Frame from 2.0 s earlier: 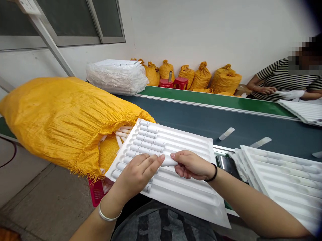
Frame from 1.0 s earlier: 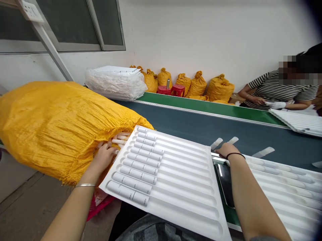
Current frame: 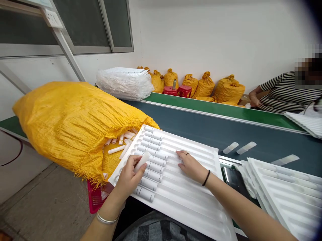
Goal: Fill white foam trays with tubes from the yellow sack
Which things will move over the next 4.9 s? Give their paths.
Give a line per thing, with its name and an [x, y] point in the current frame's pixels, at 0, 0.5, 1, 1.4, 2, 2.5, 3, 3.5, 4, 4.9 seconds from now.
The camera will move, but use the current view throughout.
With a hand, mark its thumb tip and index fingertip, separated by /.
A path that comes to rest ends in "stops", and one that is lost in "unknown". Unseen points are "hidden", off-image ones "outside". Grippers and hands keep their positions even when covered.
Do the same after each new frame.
white tube: [141, 162] hidden hidden hidden [203, 149] [229, 146] [259, 162] stops
white tube: [117, 149] [117, 149] [117, 149] [117, 149] [117, 149] [118, 149] [146, 160] [156, 168] [165, 171] hidden
short white tube cap: [172, 155] [182, 161] [186, 182] [183, 186] [198, 146] hidden hidden hidden hidden hidden
short white tube cap: hidden hidden hidden hidden hidden [161, 156] [160, 154] [167, 161] [171, 167] hidden
left hand: [144, 164]/[142, 158] [156, 174]/[155, 165] [167, 194]/[169, 184] [168, 194]/[174, 187] [147, 161]/[146, 146] [114, 150]/[117, 145] [143, 164]/[144, 156] [153, 172]/[156, 162] [158, 178]/[163, 160] [126, 152]/[126, 150]
right hand: [181, 163]/[175, 153] [185, 165]/[183, 158] [192, 186]/[185, 176] [187, 182]/[184, 184] [201, 150]/[200, 145] [216, 152]/[219, 156] [166, 158]/[165, 158] [176, 163]/[168, 157] [174, 171]/[168, 165] unknown

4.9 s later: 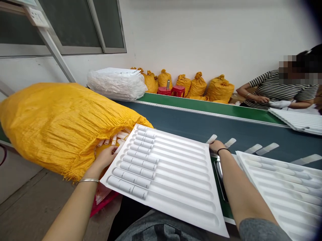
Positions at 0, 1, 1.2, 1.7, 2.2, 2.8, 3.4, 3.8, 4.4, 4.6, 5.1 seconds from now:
white tube: [118, 149] hidden hidden hidden [198, 129] [215, 147] stops
white tube: hidden hidden hidden hidden hidden hidden [83, 168] [132, 180] [141, 176] [148, 172] [155, 170]
short white tube cap: hidden hidden hidden hidden hidden hidden [157, 158] [154, 171] [161, 171] [166, 168] [164, 167]
left hand: [119, 153]/[119, 150] [144, 170]/[147, 158] [147, 175]/[151, 163] [150, 177]/[150, 157] [112, 162]/[111, 151] [96, 182]/[99, 173] [91, 165]/[89, 159] [142, 190]/[129, 157] [151, 189]/[143, 152] [146, 179]/[151, 170] [149, 176]/[153, 164]

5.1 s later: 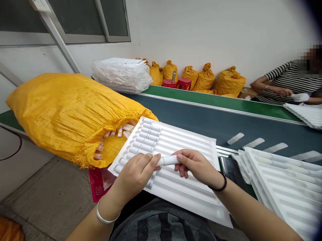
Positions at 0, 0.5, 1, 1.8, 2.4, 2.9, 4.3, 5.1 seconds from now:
white tube: [165, 161] [166, 158] [218, 134] [225, 137] stops
white tube: hidden hidden [98, 147] [131, 154] [139, 164] [146, 164] [227, 133] [227, 133]
left hand: [156, 167]/[160, 156] [158, 169]/[157, 149] [100, 153]/[99, 152] [139, 159]/[138, 150] [148, 162]/[141, 161] [148, 171]/[149, 162] [136, 199]/[135, 160] [126, 149]/[122, 142]
right hand: [176, 157]/[171, 157] [181, 156]/[178, 150] [216, 141]/[221, 144] [170, 162]/[163, 152] [177, 159]/[164, 152] [172, 160]/[165, 155] [200, 132]/[204, 134] [161, 148]/[158, 144]

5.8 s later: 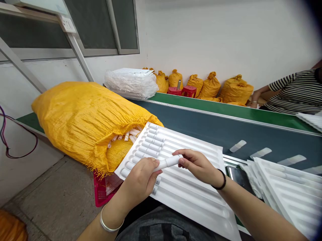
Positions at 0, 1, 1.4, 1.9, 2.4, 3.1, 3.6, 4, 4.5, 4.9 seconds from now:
white tube: [164, 163] [254, 155] [276, 153] stops
white tube: hidden hidden hidden [126, 147] [147, 156] [161, 165] [161, 164] [161, 166] [174, 201] [168, 204]
short white tube cap: hidden hidden hidden [161, 138] [170, 154] [172, 162] [173, 160] [173, 162] [191, 199] [190, 186]
left hand: [157, 172]/[159, 164] [118, 158]/[118, 152] [109, 145]/[109, 145] [127, 149]/[127, 143] [147, 158]/[139, 152] [157, 174]/[158, 166] [163, 171]/[162, 160] [163, 171]/[167, 167] [178, 211]/[178, 205] [176, 213]/[180, 214]

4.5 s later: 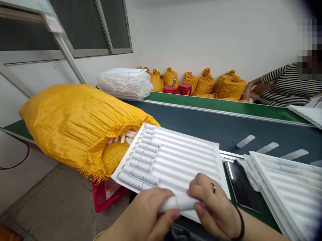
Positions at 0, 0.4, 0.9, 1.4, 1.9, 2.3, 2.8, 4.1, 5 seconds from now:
white tube: [172, 204] [174, 211] [181, 182] [176, 172] [180, 169] [173, 172] [173, 178] [231, 143] [231, 143]
white tube: hidden hidden hidden hidden hidden hidden hidden [121, 147] [151, 165]
short white tube cap: [188, 202] [187, 188] [186, 173] [182, 167] [182, 165] [179, 165] [179, 174] hidden hidden
short white tube cap: hidden hidden hidden hidden hidden hidden hidden [157, 145] [165, 161]
left hand: [175, 215]/[176, 208] [173, 217]/[178, 217] [175, 180]/[177, 185] [169, 178]/[171, 163] [165, 173]/[171, 163] [168, 175]/[170, 166] [174, 185]/[166, 153] [124, 150]/[123, 144] [152, 172]/[153, 159]

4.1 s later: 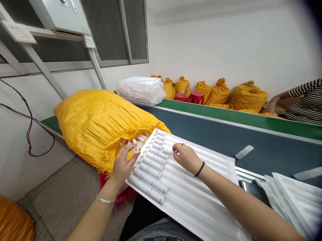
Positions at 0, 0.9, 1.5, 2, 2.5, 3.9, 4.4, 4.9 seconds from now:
white tube: [136, 149] [165, 171] [179, 175] [177, 179] [237, 150] [254, 158] stops
white tube: hidden hidden hidden hidden [129, 143] [170, 165] [179, 172] [240, 144]
short white tube cap: [168, 151] [177, 168] [184, 174] [184, 178] hidden hidden hidden hidden
left hand: [138, 152]/[136, 146] [164, 177]/[165, 165] [166, 181]/[178, 171] [173, 186]/[172, 161] [128, 146]/[133, 143] [168, 172]/[168, 156] [171, 177]/[174, 158] [133, 153]/[133, 146]
right hand: [175, 150]/[172, 149] [188, 173]/[177, 164] [184, 165]/[186, 180] [187, 179]/[182, 171] [234, 156]/[237, 158] [188, 169]/[179, 161] [185, 174]/[179, 165] [229, 147]/[232, 147]

